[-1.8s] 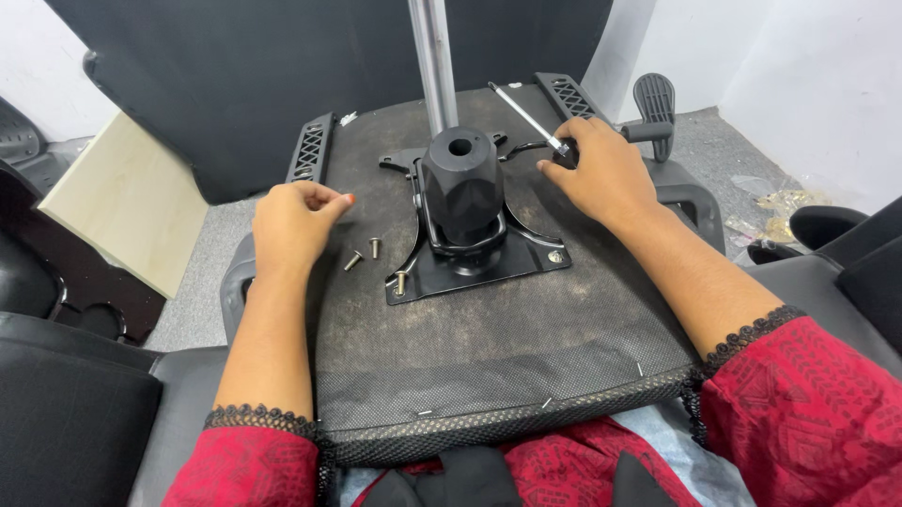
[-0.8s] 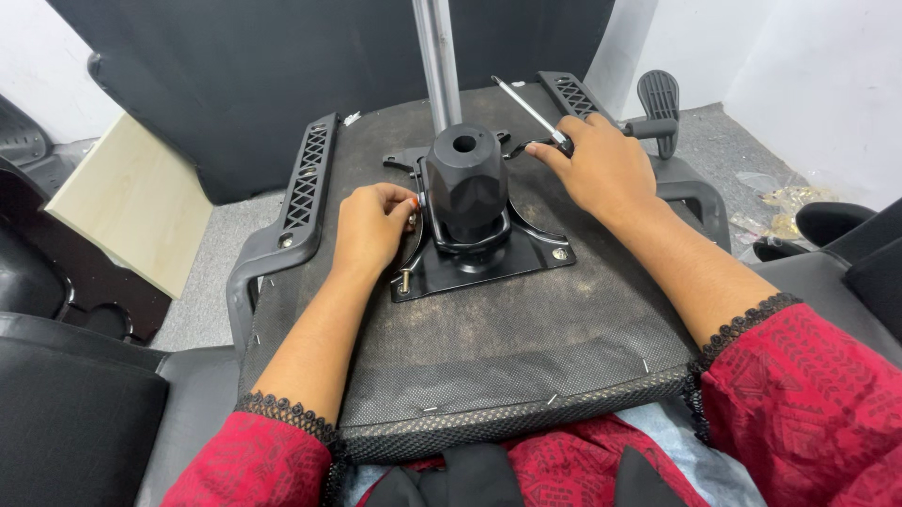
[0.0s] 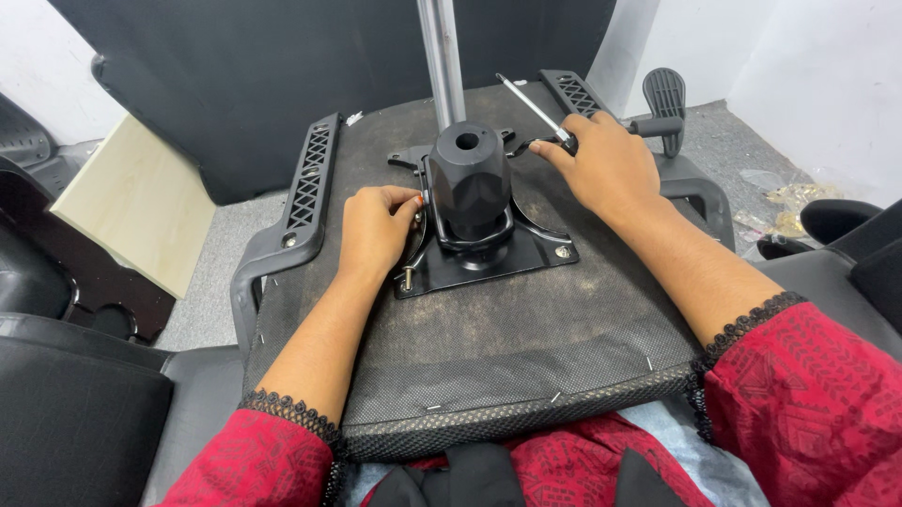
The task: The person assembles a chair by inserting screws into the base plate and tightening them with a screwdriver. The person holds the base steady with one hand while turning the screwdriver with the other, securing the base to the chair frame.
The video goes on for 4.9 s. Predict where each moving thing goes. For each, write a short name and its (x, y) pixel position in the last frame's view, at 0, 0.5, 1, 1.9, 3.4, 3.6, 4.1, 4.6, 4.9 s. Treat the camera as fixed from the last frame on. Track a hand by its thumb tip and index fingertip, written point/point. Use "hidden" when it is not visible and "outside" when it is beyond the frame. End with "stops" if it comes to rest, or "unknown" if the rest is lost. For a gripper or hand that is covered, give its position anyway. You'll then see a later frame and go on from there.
black-handled screwdriver: (564, 135) (563, 138) (559, 136) (559, 136) (569, 145) (570, 150) (629, 129) (649, 138) (654, 143)
left hand: (418, 199)/(422, 194) (418, 202)/(421, 198) (418, 203)/(423, 198) (417, 203)/(423, 197) (369, 152)/(378, 143) (342, 135)/(348, 136) (337, 175)/(294, 189) (333, 178)/(292, 194) (332, 180)/(288, 195)
right hand: (533, 149)/(567, 142) (534, 149)/(567, 145) (529, 148)/(568, 146) (529, 148)/(568, 145) (572, 159)/(578, 126) (570, 163)/(579, 123) (607, 172)/(665, 117) (610, 178)/(671, 167) (615, 180)/(663, 183)

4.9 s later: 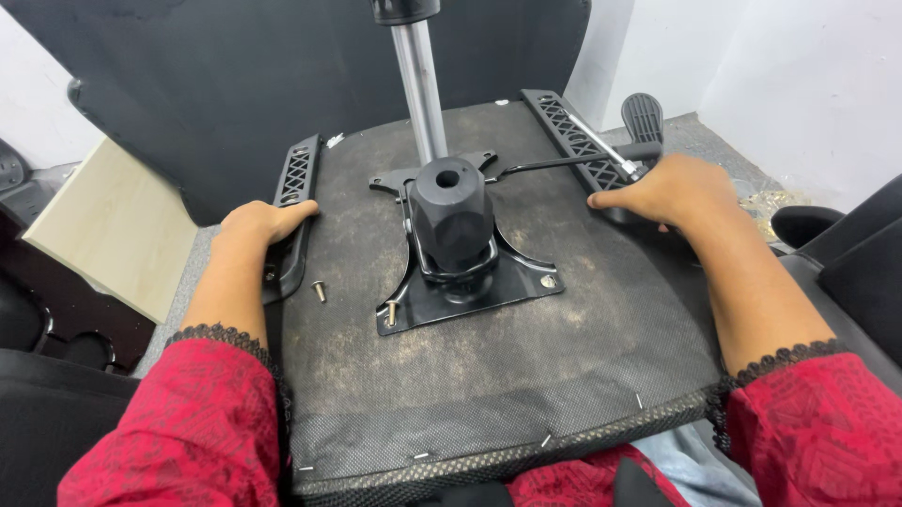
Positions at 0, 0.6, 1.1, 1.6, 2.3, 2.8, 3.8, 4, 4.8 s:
black-handled screwdriver: (631, 169) (628, 166) (630, 166) (630, 168) (642, 152) (590, 228) (559, 211) stops
left hand: (316, 210)/(271, 226) (314, 215)/(269, 232) (313, 219)/(271, 240) (308, 198)/(267, 213) (436, 139)/(435, 128) (444, 142)/(444, 124) (452, 143)/(453, 136) (455, 143)/(454, 134) (408, 100)/(450, 124)
right hand: (595, 206)/(643, 206) (590, 206)/(636, 194) (589, 206)/(638, 198) (588, 202)/(637, 191) (611, 167)/(665, 150) (570, 246)/(589, 242) (522, 172)/(536, 168) (471, 136)/(459, 111) (493, 142)/(500, 130)

